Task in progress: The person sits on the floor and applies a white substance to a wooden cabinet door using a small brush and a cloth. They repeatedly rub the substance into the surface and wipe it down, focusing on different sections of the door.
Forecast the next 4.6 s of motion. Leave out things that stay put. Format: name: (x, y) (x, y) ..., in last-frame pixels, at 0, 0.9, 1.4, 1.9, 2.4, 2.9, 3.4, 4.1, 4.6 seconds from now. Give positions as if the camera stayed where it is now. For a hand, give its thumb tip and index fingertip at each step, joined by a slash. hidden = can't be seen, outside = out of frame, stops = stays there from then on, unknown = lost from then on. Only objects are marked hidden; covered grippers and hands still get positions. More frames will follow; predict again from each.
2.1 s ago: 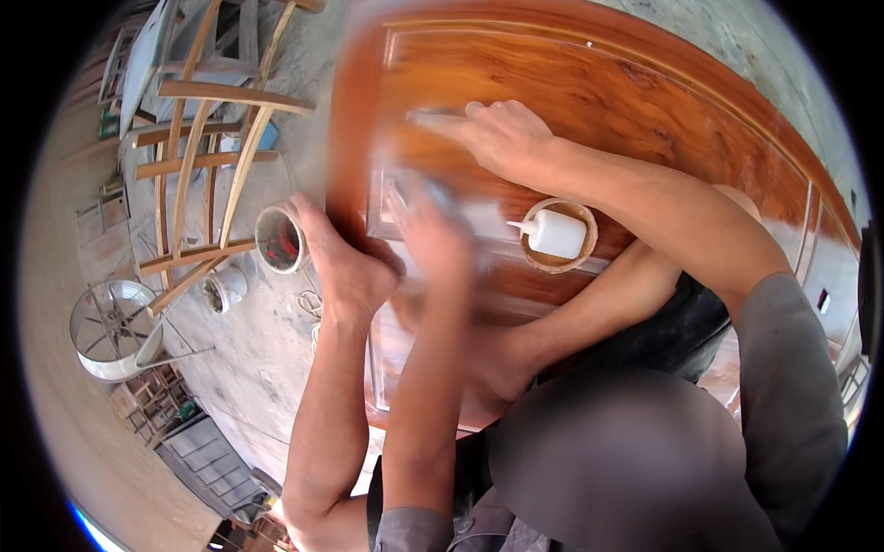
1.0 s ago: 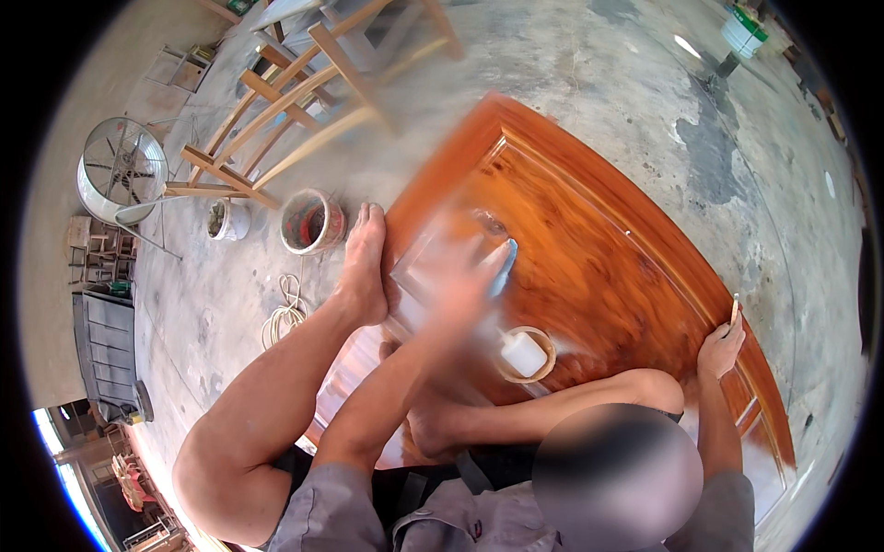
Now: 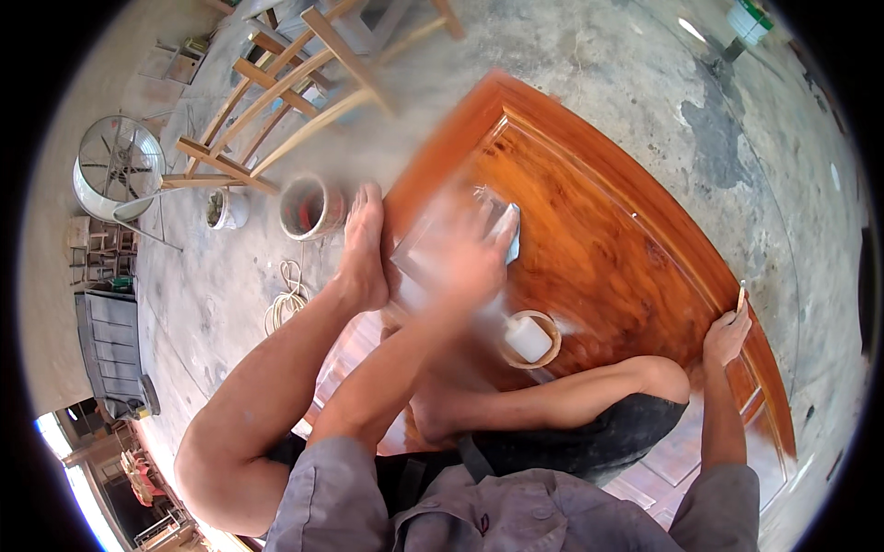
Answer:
folded blue sanding cloth: (510, 232) (494, 218) (493, 230) (499, 239) (485, 216) (480, 200) (493, 208) (512, 225) (491, 206)
left hand: (485, 244)/(503, 207) (483, 237)/(499, 195) (483, 249)/(494, 208) (471, 234)/(478, 191) (477, 241)/(482, 198) (481, 241)/(490, 202) (479, 228)/(494, 194) (501, 246)/(513, 212) (481, 247)/(494, 205)

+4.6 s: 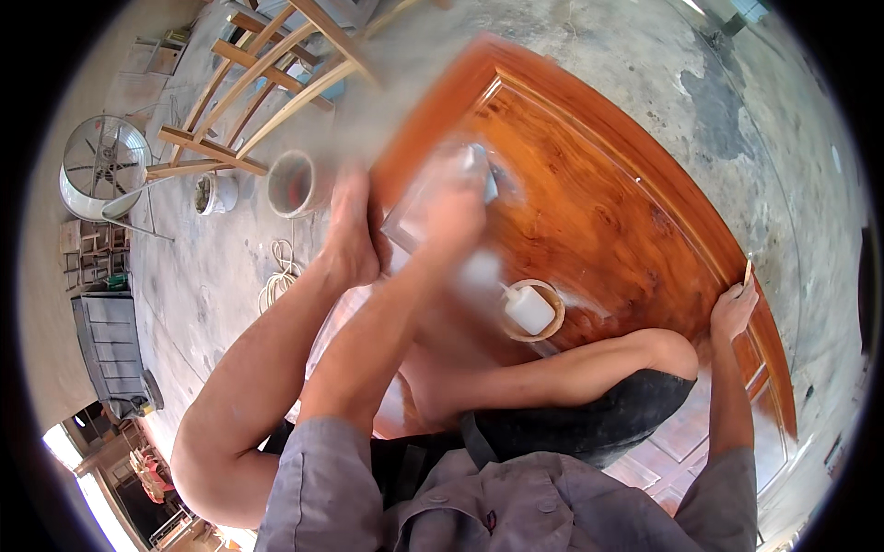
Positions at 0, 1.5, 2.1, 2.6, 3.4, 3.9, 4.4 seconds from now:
small wooden-handled scraper: (749, 272) (518, 188) (517, 184) (512, 172) (505, 164) (500, 157) (498, 162)
folded blue sanding cloth: (482, 172) (435, 198) stops
left hand: (473, 216)/(485, 172) (450, 224)/(434, 191) (446, 225)/(431, 193) (451, 225)/(436, 191) stops
right hand: (741, 285)/(750, 273) (562, 222)/(527, 187) (554, 214)/(523, 185) (547, 202)/(515, 171) (541, 190)/(510, 166) (532, 182)/(507, 157) (530, 191)/(505, 163)

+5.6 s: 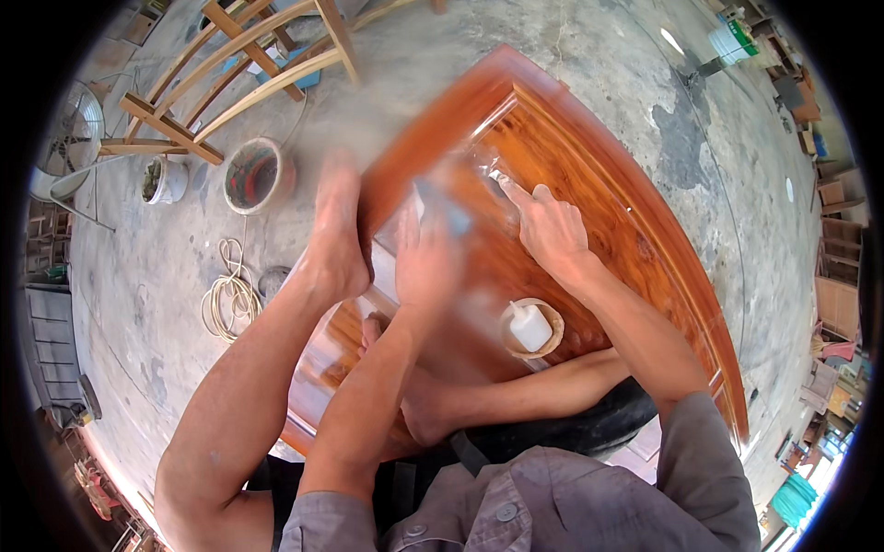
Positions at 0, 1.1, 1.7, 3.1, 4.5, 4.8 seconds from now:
small wooden-handled scraper: (501, 179) (492, 175) (491, 171) (577, 176) (692, 341) (690, 341)
folded blue sanding cloth: hidden (440, 207) (442, 206) (422, 209) (510, 233) (501, 213)
right hand: (529, 212)/(509, 184) (521, 207)/(498, 178) (519, 204)/(498, 174) (585, 195)/(592, 163) (685, 353)/(699, 340) (684, 354)/(697, 340)

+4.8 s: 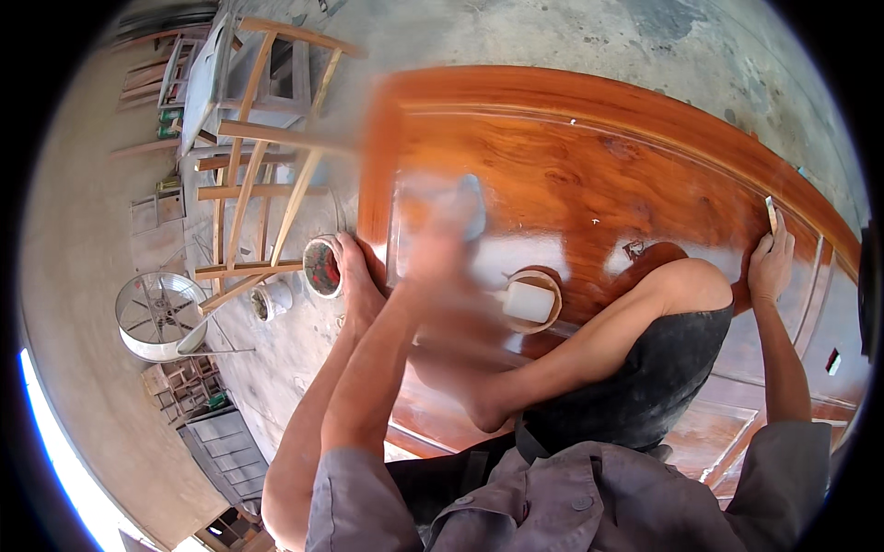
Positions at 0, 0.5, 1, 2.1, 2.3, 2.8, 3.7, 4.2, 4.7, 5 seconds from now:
small wooden-handled scraper: (772, 214) (773, 214) (775, 214) (757, 188) (756, 195) (760, 194) (729, 408) (746, 422) (766, 438) (779, 450)
folded blue sanding cloth: (470, 207) (460, 218) (454, 178) (510, 253) (518, 262) hidden hidden (403, 399) hidden hidden
tan bowl with white glue bottle: (530, 301) (530, 301) (530, 301) (520, 292) (521, 301) (546, 245) (536, 203) stops
left hand: (453, 226)/(464, 190) (456, 235)/(454, 198) (466, 216)/(458, 183) (519, 266)/(502, 251) (513, 272)/(511, 260) (492, 239)/(493, 236) (451, 229)/(422, 149) (462, 259)/(368, 222) (498, 345)/(486, 299) (403, 318)/(376, 282)
right hand: (771, 234)/(779, 208) (772, 235)/(780, 210) (774, 237)/(780, 212) (760, 212)/(767, 190) (759, 216)/(766, 193) (765, 217)/(770, 193) (723, 420)/(743, 398) (705, 427)/(728, 401) (731, 299)/(799, 306) (704, 330)/(767, 325)

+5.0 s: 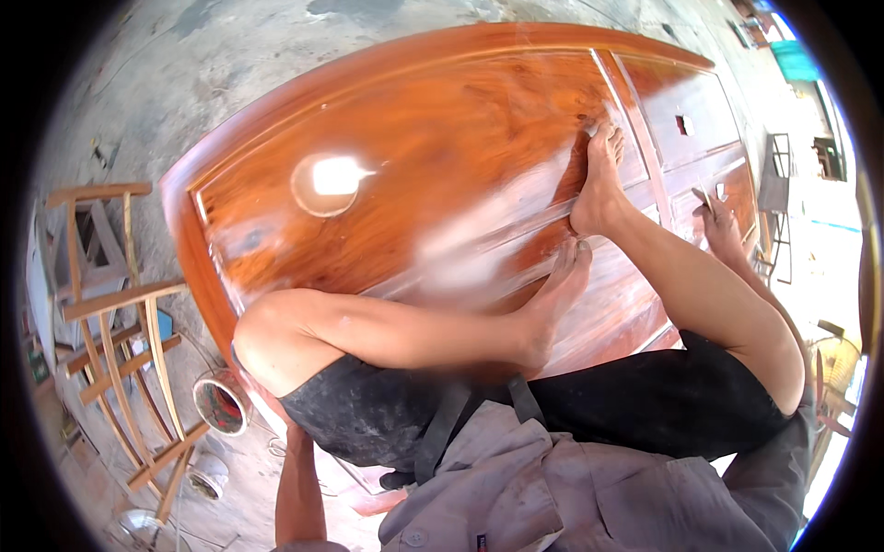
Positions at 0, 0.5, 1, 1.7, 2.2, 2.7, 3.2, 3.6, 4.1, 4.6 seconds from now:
small wooden-handled scraper: (704, 200) (533, 255) (443, 283) (497, 170) (458, 137) (479, 146) (469, 143) (455, 142) (441, 143) (451, 141)
folded blue sanding cloth: hidden hidden (241, 365) (176, 231) stops
left hand: (302, 386)/(256, 367) (293, 388)/(253, 365) (289, 382)/(252, 359) (193, 229)/(174, 222) stops
right hand: (553, 185)/(602, 138) (565, 252)/(542, 196) (478, 284)/(444, 237) (496, 185)/(493, 155) (481, 156)/(456, 132) (484, 163)/(452, 141) (481, 158)/(447, 139) (484, 159)/(449, 139) (472, 159)/(435, 139) (475, 156)/(440, 136)

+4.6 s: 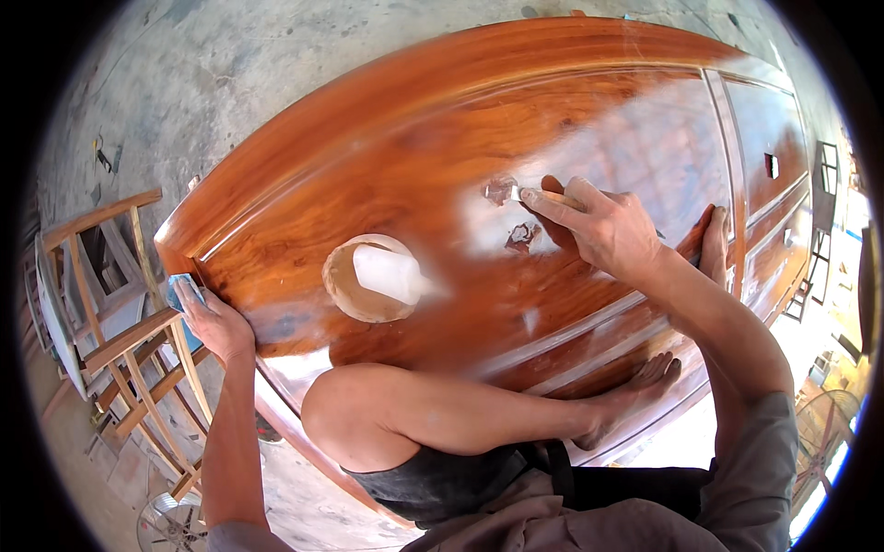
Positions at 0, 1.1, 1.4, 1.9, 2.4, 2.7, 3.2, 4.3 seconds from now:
small wooden-handled scraper: (539, 197) (532, 194) (522, 190) (536, 184) (515, 193) (534, 199) (533, 196) (577, 237)
right hand: (566, 219)/(526, 193) (552, 216)/(517, 190) (553, 212)/(520, 190) (559, 203)/(528, 183) (544, 216)/(507, 193) (559, 215)/(527, 197) (558, 216)/(524, 196) (613, 256)/(573, 234)

